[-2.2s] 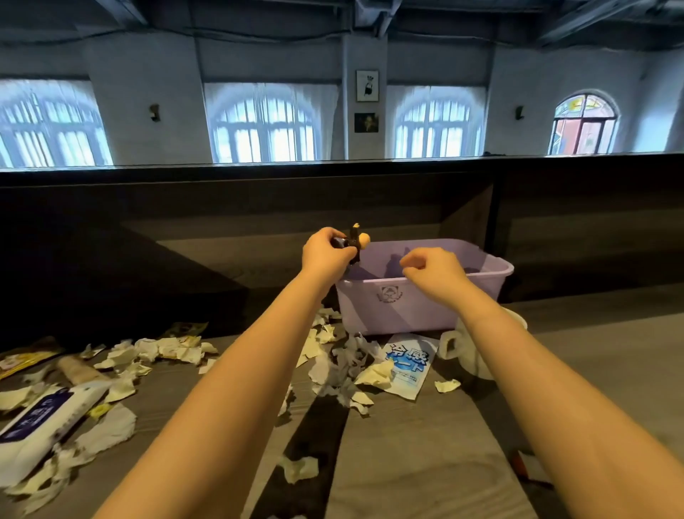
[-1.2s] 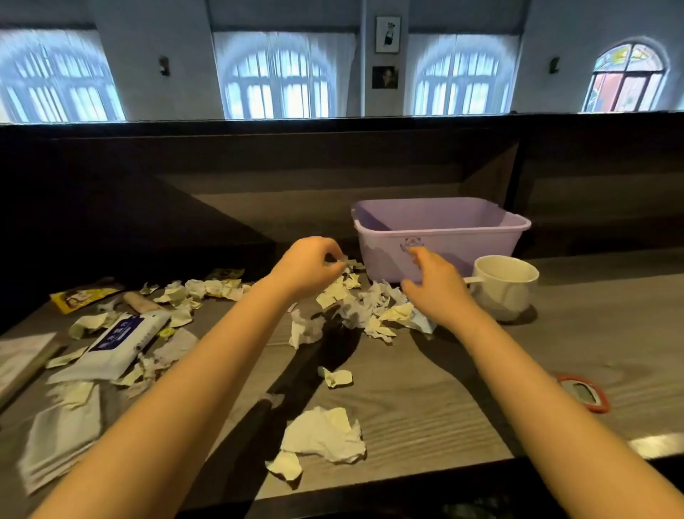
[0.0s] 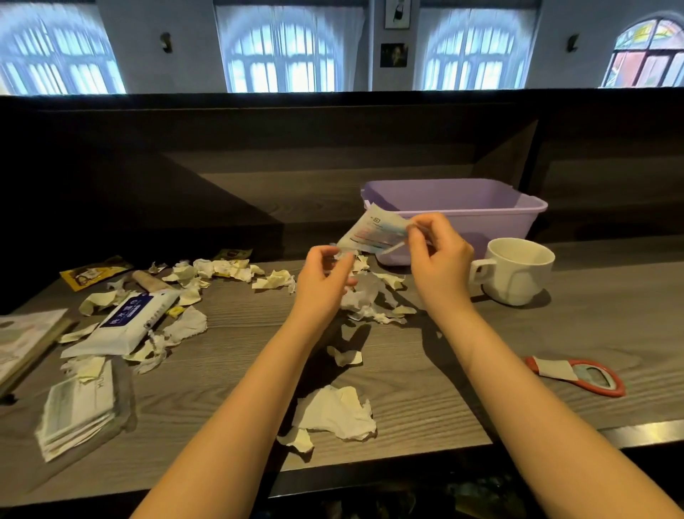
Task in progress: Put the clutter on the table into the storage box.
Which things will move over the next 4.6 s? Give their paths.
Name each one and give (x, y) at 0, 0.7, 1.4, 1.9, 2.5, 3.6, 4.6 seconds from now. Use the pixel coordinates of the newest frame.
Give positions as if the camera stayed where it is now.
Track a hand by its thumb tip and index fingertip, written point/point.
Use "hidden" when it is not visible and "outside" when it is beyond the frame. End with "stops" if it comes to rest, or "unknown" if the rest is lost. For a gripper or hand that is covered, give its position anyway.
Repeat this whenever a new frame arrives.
blue and white cooling sheet packet: (376, 231) (338, 294) (374, 312) (380, 315) (373, 271) (367, 190) hidden
red bottle opener: (577, 375) (577, 375) (577, 375) (511, 382) (501, 277) hidden hidden
left hand: (347, 249)/(343, 250) (340, 288)/(334, 278) (384, 312)/(379, 302) (391, 315)/(385, 306) (379, 260)/(376, 255) (364, 180)/(355, 181) (391, 212)/(388, 208)
right hand: (414, 226)/(408, 225) (438, 330)/(430, 308) (448, 361)/(455, 326) (482, 372)/(482, 357) (463, 247)/(470, 242) (428, 171)/(425, 164) (420, 199)/(428, 191)

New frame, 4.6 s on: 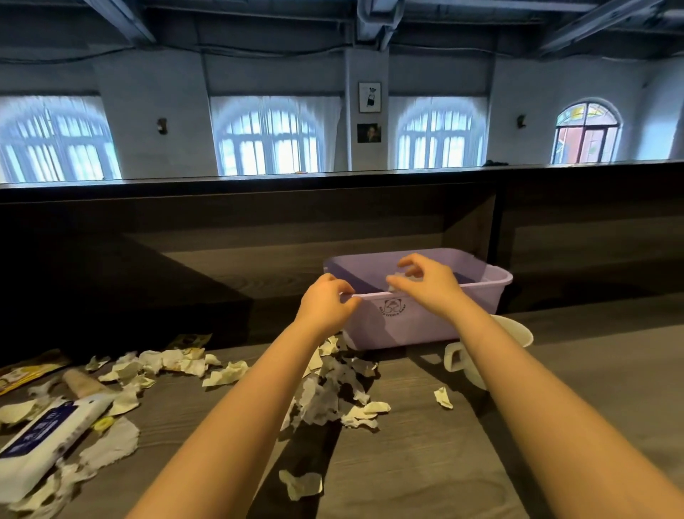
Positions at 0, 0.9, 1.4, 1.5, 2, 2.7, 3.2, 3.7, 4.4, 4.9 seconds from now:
white wet wipes pack with blue label: (45, 441) (45, 441) (45, 441) (45, 441) (39, 433) (103, 325) (147, 342) (164, 339) (238, 332) (356, 312)
small yellow candy packet: (103, 424) (103, 424) (103, 424) (103, 424) (103, 424) (103, 424) (103, 424) (111, 418) (119, 340) (260, 307)
left hand: (358, 293)/(355, 287) (308, 302)/(298, 282) (101, 384)/(96, 386) (50, 412)/(25, 428) (47, 451)/(13, 444) (77, 360)/(95, 347) (66, 402)/(74, 399) (112, 426)/(96, 423) (132, 345)/(129, 348) (265, 299)/(273, 305)
right hand: (388, 277)/(396, 267) (362, 287)/(365, 279) (163, 370)/(166, 363) (136, 390)/(141, 381) (136, 427)/(149, 414) (97, 317)/(135, 299) (132, 328)/(168, 309) (152, 324)/(185, 306) (230, 320)/(259, 297) (359, 302)/(372, 275)

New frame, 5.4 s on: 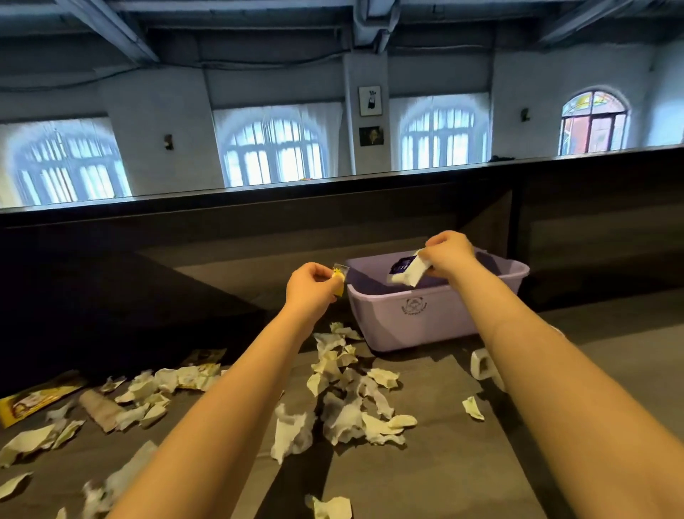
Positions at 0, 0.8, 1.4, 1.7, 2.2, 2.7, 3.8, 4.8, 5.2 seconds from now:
beige rectangular stick: (102, 409) (102, 409) (102, 409) (102, 409) (110, 412) (113, 416) (102, 345) (331, 265) (342, 272)
yellow and brown sachet: (204, 356) (204, 356) (204, 356) (204, 356) (204, 356) (193, 365) (201, 325) (403, 249) hidden
left hand: (341, 275)/(338, 273) (360, 275)/(359, 262) (173, 351)/(175, 347) (74, 395)/(76, 370) (100, 424)/(122, 389) (103, 423)/(120, 389) (94, 364)/(98, 359) (329, 276)/(326, 278) (338, 282)/(336, 284)
right hand: (421, 256)/(421, 248) (406, 273)/(403, 262) (267, 334)/(262, 324) (204, 358)/(205, 335) (170, 398)/(154, 383) (168, 385)/(195, 353) (175, 329)/(182, 322) (418, 246)/(412, 240) (391, 299)/(398, 277)

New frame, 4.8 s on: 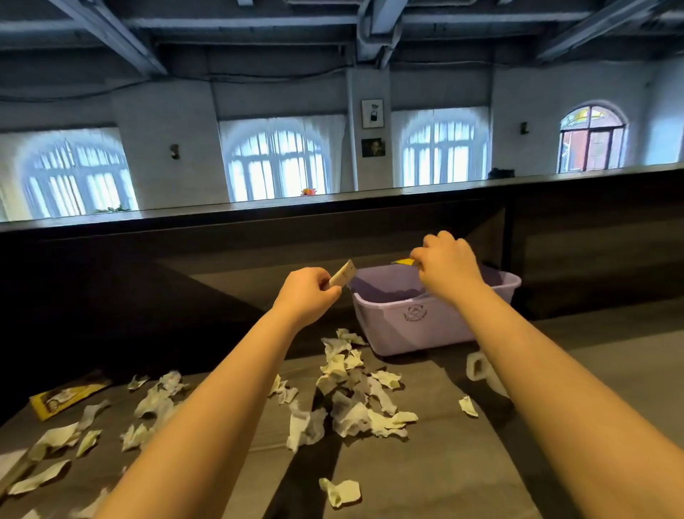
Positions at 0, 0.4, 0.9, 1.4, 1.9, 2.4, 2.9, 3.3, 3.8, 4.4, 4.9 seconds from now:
beige rectangular stick: (341, 275) (350, 282) (400, 284) hidden hidden hidden hidden hidden hidden hidden hidden
yellow and brown sachet: (68, 396) (68, 396) (68, 396) (68, 396) (68, 396) (68, 396) (68, 396) (68, 396) (66, 397) (62, 398) (40, 419)
clear plastic bag of white cards: outside outside outside outside outside outside outside (74, 456) outside outside outside
left hand: (339, 285)/(336, 287) (346, 290)/(345, 293) (389, 285)/(388, 276) (346, 296)/(341, 283) (196, 368)/(193, 349) (7, 455)/(7, 452) outside (16, 473)/(14, 428) outside outside outside
right hand: (418, 259)/(414, 254) (395, 306)/(400, 287) (415, 319)/(418, 283) (394, 309)/(399, 276) (249, 365)/(254, 334) (73, 466)/(95, 446) outside (91, 455)/(78, 440) (49, 406)/(52, 385) (38, 422)/(60, 377) (2, 447)/(40, 407)

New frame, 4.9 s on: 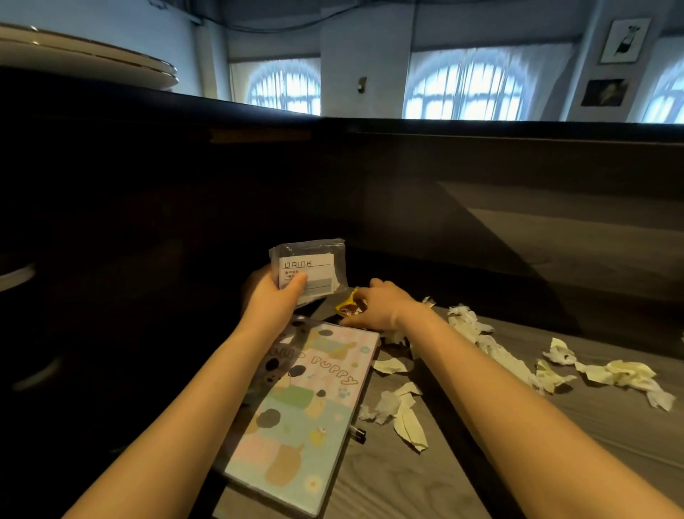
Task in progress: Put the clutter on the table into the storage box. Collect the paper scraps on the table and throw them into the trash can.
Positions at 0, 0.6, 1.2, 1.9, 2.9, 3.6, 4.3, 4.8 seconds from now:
yellow and brown sachet: (349, 305) (371, 288) (532, 312) outside hidden hidden hidden hidden
clear plastic bag of white cards: (310, 272) (303, 263) (437, 281) outside outside hidden hidden hidden
left hand: (303, 272)/(297, 261) (295, 265)/(287, 258) (429, 278)/(416, 266) outside outside outside outside (616, 490)/(561, 422)
right hand: (340, 319)/(352, 295) (375, 289)/(367, 282) (545, 296)/(541, 293) outside outside outside outside outside

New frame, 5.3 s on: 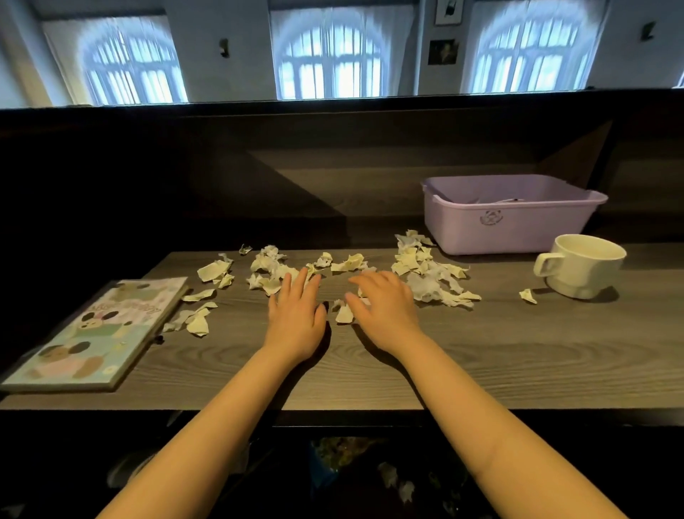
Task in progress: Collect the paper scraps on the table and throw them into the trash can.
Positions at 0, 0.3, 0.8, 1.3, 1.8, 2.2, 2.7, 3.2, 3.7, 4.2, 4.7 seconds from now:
large white tissue scrap: (347, 310) (377, 318) (375, 315) (373, 315) (369, 324) (369, 324) (369, 324) (369, 324) hidden hidden hidden
pile of torn paper scraps: (427, 274) (418, 272) (417, 276) (417, 275) (417, 282) (414, 288) (397, 297) (386, 293) (406, 294) stops
loose cream and white paper scraps: (192, 320) (192, 320) (192, 320) (192, 320) (192, 320) (192, 320) (192, 320) (192, 320) (192, 320) (222, 305) (248, 315)
left hand: (324, 300)/(316, 270) (380, 307)/(369, 277) (381, 308)/(368, 278) (380, 310)/(367, 281) (364, 275)/(351, 249) (368, 280)/(358, 257) (363, 276)/(359, 264) (374, 284)/(375, 271) (256, 293)/(246, 274) (245, 313)/(223, 296) (239, 268)/(217, 248)
right hand: (347, 289)/(348, 274) (441, 269)/(448, 261) (444, 286)/(455, 276) (446, 281)/(455, 270) (404, 238)/(414, 219) (387, 238)/(402, 231) (384, 252)/(381, 239) (398, 282)/(408, 268) (314, 281)/(320, 263) (289, 305)/(295, 290) (306, 293)/(311, 281)

